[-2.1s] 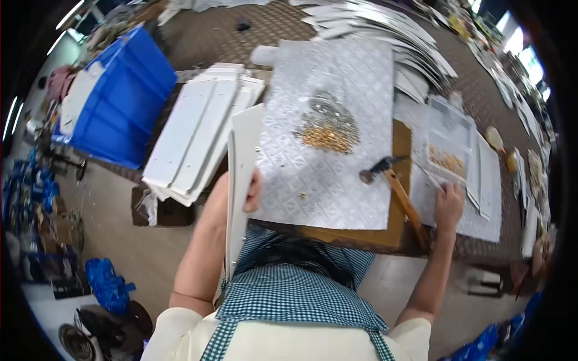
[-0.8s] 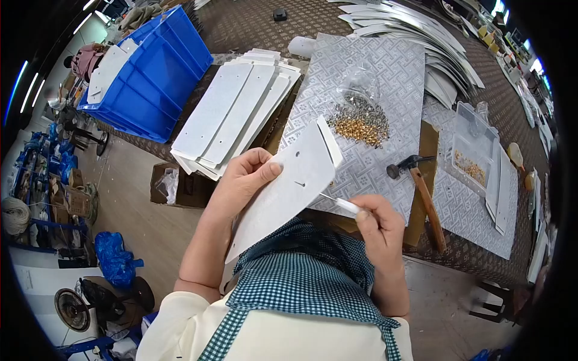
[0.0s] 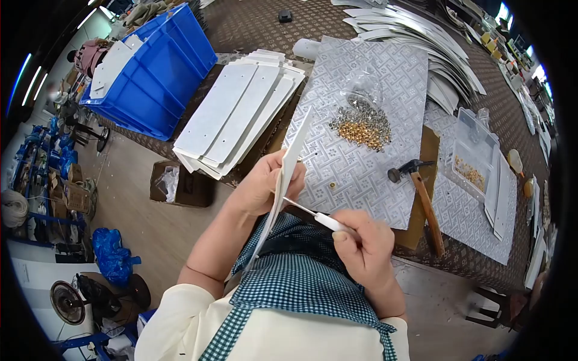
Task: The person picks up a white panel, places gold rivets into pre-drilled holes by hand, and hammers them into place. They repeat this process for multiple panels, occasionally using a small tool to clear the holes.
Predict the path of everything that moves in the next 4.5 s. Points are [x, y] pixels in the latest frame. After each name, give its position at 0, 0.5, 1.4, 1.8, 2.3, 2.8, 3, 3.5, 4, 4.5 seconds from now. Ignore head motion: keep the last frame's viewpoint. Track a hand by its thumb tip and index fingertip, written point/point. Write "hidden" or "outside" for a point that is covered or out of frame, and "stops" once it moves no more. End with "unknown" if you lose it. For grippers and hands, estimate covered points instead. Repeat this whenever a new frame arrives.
white panel with holes: [282, 185] [243, 186] [270, 190] [281, 174] [286, 170] [297, 175] [292, 173] [268, 161] [278, 174] [294, 206]
white-handled awl: [325, 220] [317, 216] [319, 204] [362, 221] [352, 210] [346, 207] [345, 208] [375, 214] [388, 209] [456, 210]
left hand: [277, 171]/[290, 179] [248, 155]/[262, 172] [273, 162]/[277, 170] [271, 148]/[270, 147] [283, 166]/[258, 162] [295, 176]/[273, 166] [287, 168]/[263, 160] [260, 150]/[243, 149] [263, 158]/[256, 154] [282, 186]/[277, 183]
right hand: [334, 232]/[332, 219] [327, 229]/[328, 212] [331, 215]/[329, 206] [370, 226]/[358, 226] [357, 224]/[357, 215] [351, 221]/[354, 210] [349, 222]/[351, 212] [379, 229]/[370, 220] [390, 222]/[388, 212] [458, 215]/[459, 210]

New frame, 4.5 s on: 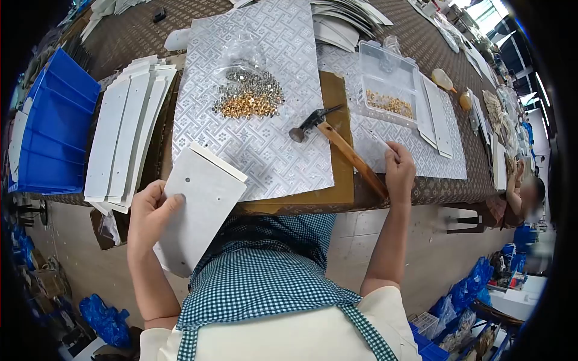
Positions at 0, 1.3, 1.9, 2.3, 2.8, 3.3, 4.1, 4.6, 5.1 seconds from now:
white panel with holes: [201, 209] [195, 182] [196, 183] [198, 184] [196, 185] [196, 189] stops
wooden-handled hammer: [340, 144] [340, 144] [340, 144] [340, 144] [340, 144] [340, 144] [340, 144] [332, 141] [286, 155]
left hand: [179, 195]/[176, 193] [199, 161]/[189, 159] [207, 163]/[190, 159] [206, 165]/[191, 155] [205, 163]/[191, 157] [207, 165]/[190, 158] [206, 164]/[190, 156] [203, 163]/[189, 161] [206, 164]/[189, 161]
right hand: [390, 151]/[390, 145] [250, 158]/[265, 164] [250, 157]/[264, 163] [257, 125]/[258, 123] [249, 115]/[253, 114] [229, 169]/[234, 164] [265, 148]/[267, 143] [338, 159]/[349, 151] [282, 174]/[287, 161]

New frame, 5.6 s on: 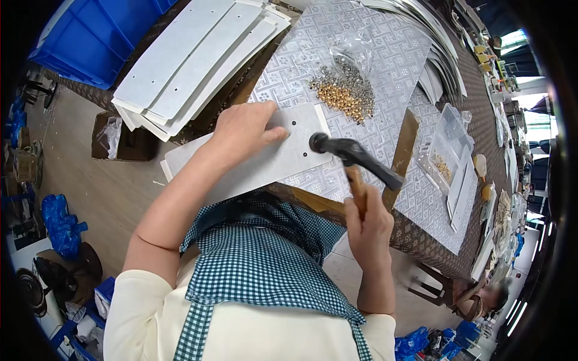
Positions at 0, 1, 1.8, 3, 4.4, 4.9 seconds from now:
white panel with holes: [256, 157] [273, 124] [451, 159] [469, 188] stops
white panel with holes: [170, 51] [170, 51] [170, 51] [172, 37] [247, 197] [256, 188]
wooden-handled hammer: [355, 178] [373, 171] [373, 171] [386, 173] [403, 176] [403, 176]
small silver rivet cap: [304, 154] [322, 83] [506, 160] hidden hidden hidden
left hand: [283, 134]/[264, 121] [271, 87]/[275, 83] [257, 89]/[267, 80] [181, 44]/[158, 22] [204, 186]/[210, 178] [252, 178]/[250, 160]
right hand: [350, 202]/[360, 188] [358, 195]/[363, 177] [461, 217]/[456, 211] [395, 204]/[403, 191] [303, 197]/[303, 183] [315, 186]/[309, 171]

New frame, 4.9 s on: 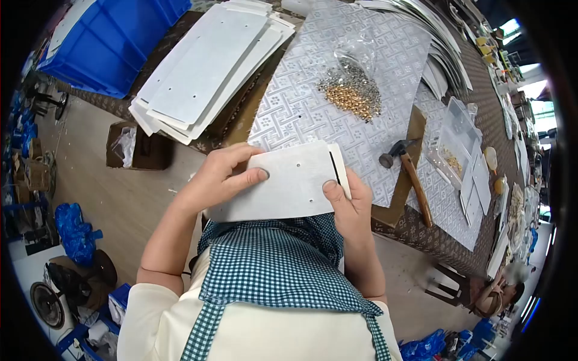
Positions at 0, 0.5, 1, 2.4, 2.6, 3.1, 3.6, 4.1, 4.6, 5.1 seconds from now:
white panel with holes: [271, 185] [279, 191] [277, 195] [288, 164] stops
wooden-handled hammer: [411, 173] [411, 173] [411, 173] [411, 173] [411, 173] [411, 173] [411, 173] [411, 173] [411, 173] [418, 163]
small silver rivet cap: hidden hidden hidden hidden hidden hidden [373, 121] [324, 149] stops
left hand: [266, 175]/[264, 159] [272, 188]/[267, 175] [275, 192]/[270, 180] [303, 150]/[289, 139] stops
right hand: [327, 180]/[321, 167] [350, 109]/[352, 108] [333, 150]/[334, 148] [350, 161]/[364, 171] [349, 161]/[365, 170] [378, 133]/[380, 131] [376, 127]/[377, 127] [329, 149]/[332, 146] [332, 148]/[333, 143] [418, 172]/[431, 166]

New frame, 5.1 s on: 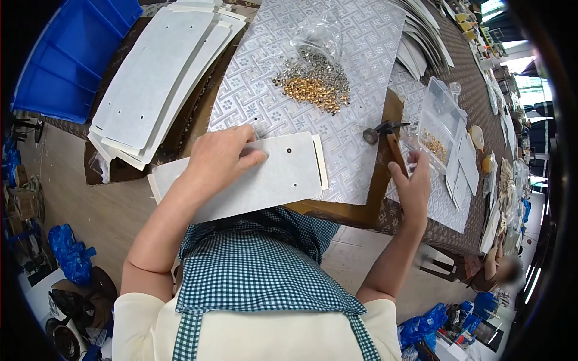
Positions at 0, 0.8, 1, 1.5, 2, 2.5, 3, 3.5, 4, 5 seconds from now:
white panel with holes: [246, 179] [242, 180] [242, 180] [243, 179] [240, 171] [225, 152] [232, 152] [249, 152] stops
wooden-handled hammer: [396, 153] [341, 175] [472, 250] [374, 166] [387, 159] stops
small silver rivet cap: [289, 151] [289, 151] [289, 151] [289, 151] [269, 134] [237, 110] [251, 111] [286, 115] stops
left hand: [260, 157]/[246, 146] [262, 154]/[246, 145] [260, 157]/[246, 145] [261, 157]/[246, 146] [241, 148]/[223, 142] [215, 131]/[197, 135] [226, 132]/[208, 131] [257, 128]/[241, 121] [259, 135]/[241, 119] [261, 135]/[241, 120]
right hand: [396, 163]/[411, 155] [349, 196]/[358, 185] [413, 224]/[418, 213] [378, 191]/[383, 182] [327, 106]/[329, 106] [305, 143]/[306, 139] [315, 145]/[317, 141] [316, 147]/[329, 153] [315, 145]/[329, 149] [329, 136]/[332, 132]

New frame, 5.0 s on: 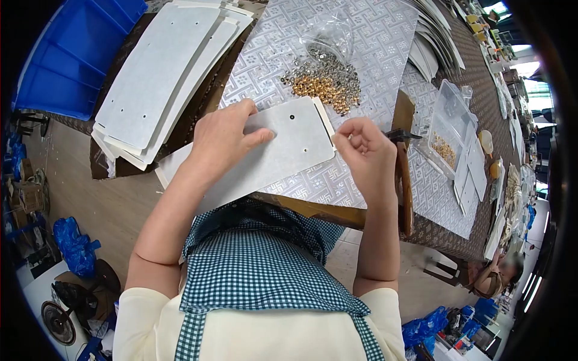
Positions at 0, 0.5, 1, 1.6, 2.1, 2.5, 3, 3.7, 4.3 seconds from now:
white panel with holes: [253, 153] [252, 153] [252, 155] [252, 155] [252, 156] [253, 153] [308, 120] [268, 200] [251, 204]
wooden-handled hammer: [404, 166] [404, 166] [403, 165] [422, 203] [449, 241] [387, 168] [397, 171] stops
small silver rivet cap: [292, 116] [292, 116] [292, 116] [292, 116] [292, 116] [290, 113] [206, 100] hidden hidden
small silver rivet cap: [336, 134] [302, 152] [306, 150] [306, 150] [306, 150] [304, 146] [235, 43] hidden hidden
left hand: [268, 136]/[248, 119] [269, 137]/[249, 118] [268, 136]/[249, 118] [268, 135]/[249, 117] [269, 136]/[249, 118] [265, 130]/[248, 116] [257, 133]/[262, 121] [282, 183]/[266, 173] [263, 193]/[250, 183]
right hand: [338, 138]/[341, 135] [303, 156]/[308, 150] [401, 164]/[414, 158] [385, 206]/[398, 202] [400, 224]/[407, 220] [389, 196]/[394, 184] [376, 187]/[374, 163] [364, 171]/[357, 166] [331, 103]/[332, 104]

